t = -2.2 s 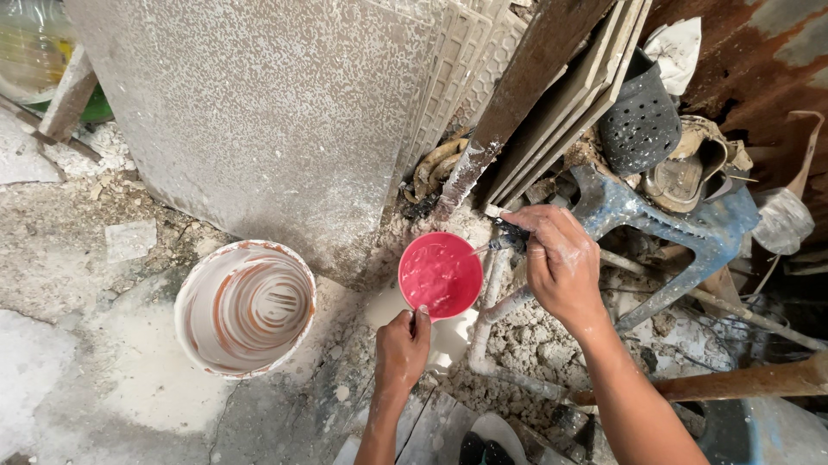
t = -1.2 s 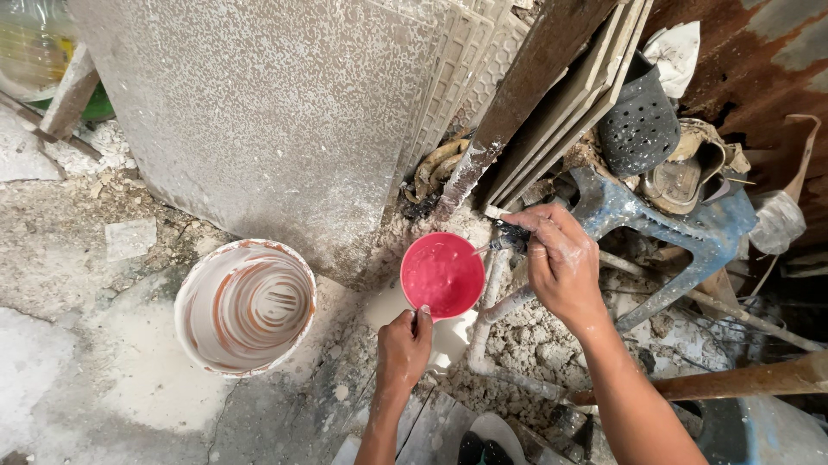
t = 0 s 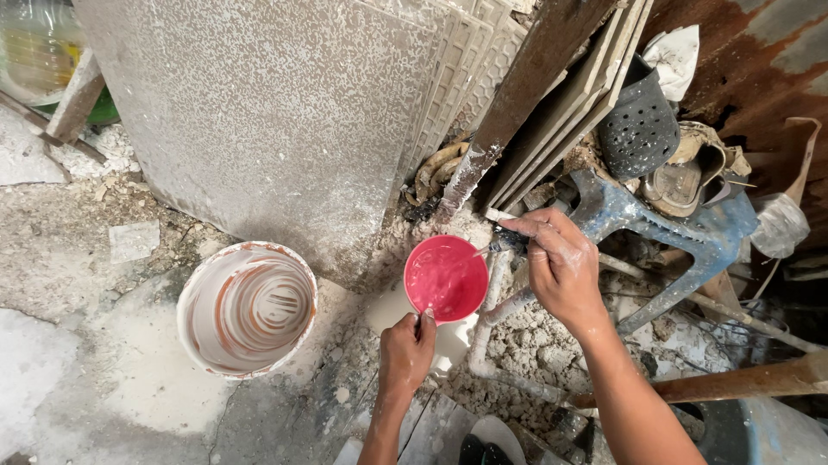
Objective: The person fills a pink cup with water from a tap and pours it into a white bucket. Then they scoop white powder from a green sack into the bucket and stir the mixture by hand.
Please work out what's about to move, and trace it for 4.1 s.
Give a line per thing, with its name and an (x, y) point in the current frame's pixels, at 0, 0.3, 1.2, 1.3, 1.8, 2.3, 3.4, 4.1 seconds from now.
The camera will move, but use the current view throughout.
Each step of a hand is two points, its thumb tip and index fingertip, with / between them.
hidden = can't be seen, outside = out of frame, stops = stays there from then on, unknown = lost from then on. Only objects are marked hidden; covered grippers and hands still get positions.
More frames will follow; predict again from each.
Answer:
pink plastic cup: (446, 278) (446, 278) (439, 280) (432, 282) (310, 306) (196, 358) (106, 362) (48, 331)
left hand: (428, 317)/(432, 333) (428, 317)/(433, 330) (426, 313)/(421, 328) (419, 319)/(415, 336) (322, 354)/(315, 362) (227, 394)/(224, 408) (165, 393)/(156, 409) (116, 380)/(105, 393)
right hand: (538, 237)/(508, 221) (537, 235)/(508, 221) (554, 250)/(540, 268) (554, 251)/(541, 266) (421, 298)/(409, 320) (335, 327)/(338, 312) (325, 322)/(324, 308) (337, 313)/(333, 307)

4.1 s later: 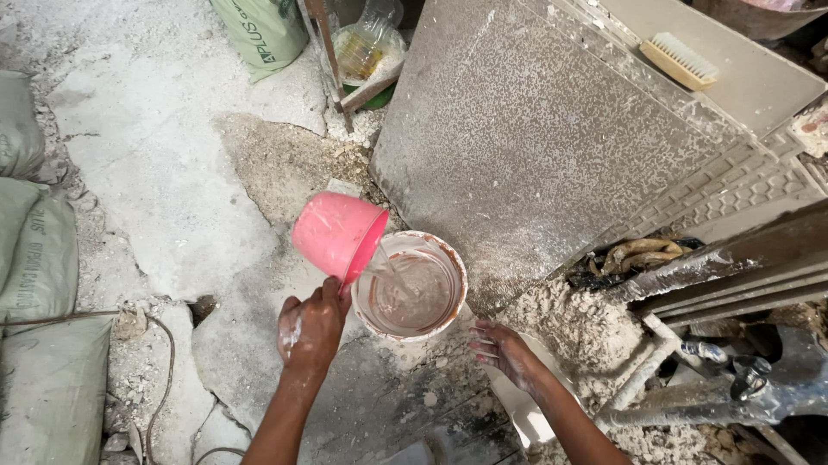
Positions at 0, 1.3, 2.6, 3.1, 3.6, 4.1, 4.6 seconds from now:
pink plastic cup: (340, 235) outside (809, 23) (809, 23) hidden hidden hidden
white bucket with orange streaks: (409, 285) (409, 285) (337, 375) hidden outside outside outside
left hand: (345, 287)/(333, 292) (729, 76)/(809, 29) (261, 444)/(264, 450) unknown
right hand: (482, 329)/(475, 322) (617, 392)/(598, 373) (385, 279)/(402, 271) unknown

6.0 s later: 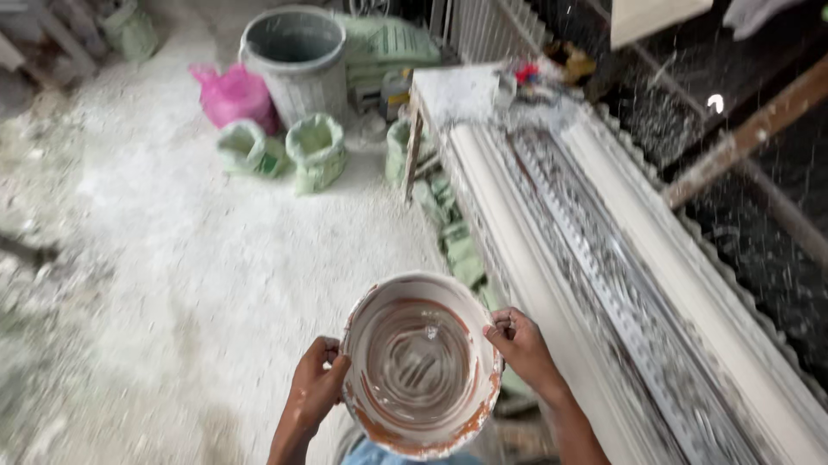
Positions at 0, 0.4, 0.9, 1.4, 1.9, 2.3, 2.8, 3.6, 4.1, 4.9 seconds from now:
white bucket with orange streaks: (422, 364) (412, 178) (460, 73) (492, 69) (505, 69) (506, 58) stops
small grey rectangular container: (503, 89) (503, 89) (503, 89) (503, 89) (503, 89) (503, 89) (503, 89) (555, 64) hidden hidden
left hand: (347, 356)/(348, 352) (362, 157)/(364, 158) (422, 49)/(420, 53) (461, 52)/(458, 56) (474, 59)/(470, 64) (469, 54)/(467, 64) (469, 56)/(467, 67) (462, 52)/(461, 62) (391, 75)/(388, 87) (300, 122)/(284, 123)
right hand: (485, 328)/(487, 322) (468, 170)/(471, 172) (504, 71)/(511, 74) (529, 64)/(533, 70) (541, 53)/(547, 60) (521, 122)/(521, 138) (524, 127)/(521, 140) (561, 101)/(557, 118) (557, 61)/(564, 60) (333, 129)/(348, 133)

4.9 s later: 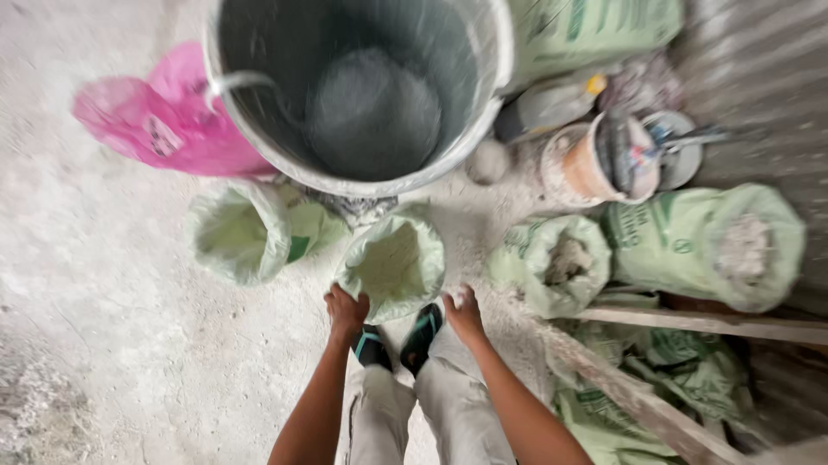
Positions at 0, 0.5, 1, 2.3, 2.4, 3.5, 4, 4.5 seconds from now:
open green sack of white powder: (392, 265) (401, 289) (533, 427) (723, 459) (713, 458) outside outside outside
left hand: (370, 281)/(330, 265) (361, 284)/(360, 293) outside outside outside outside outside outside
right hand: (438, 284)/(461, 269) (444, 273)/(459, 266) outside outside outside outside outside outside

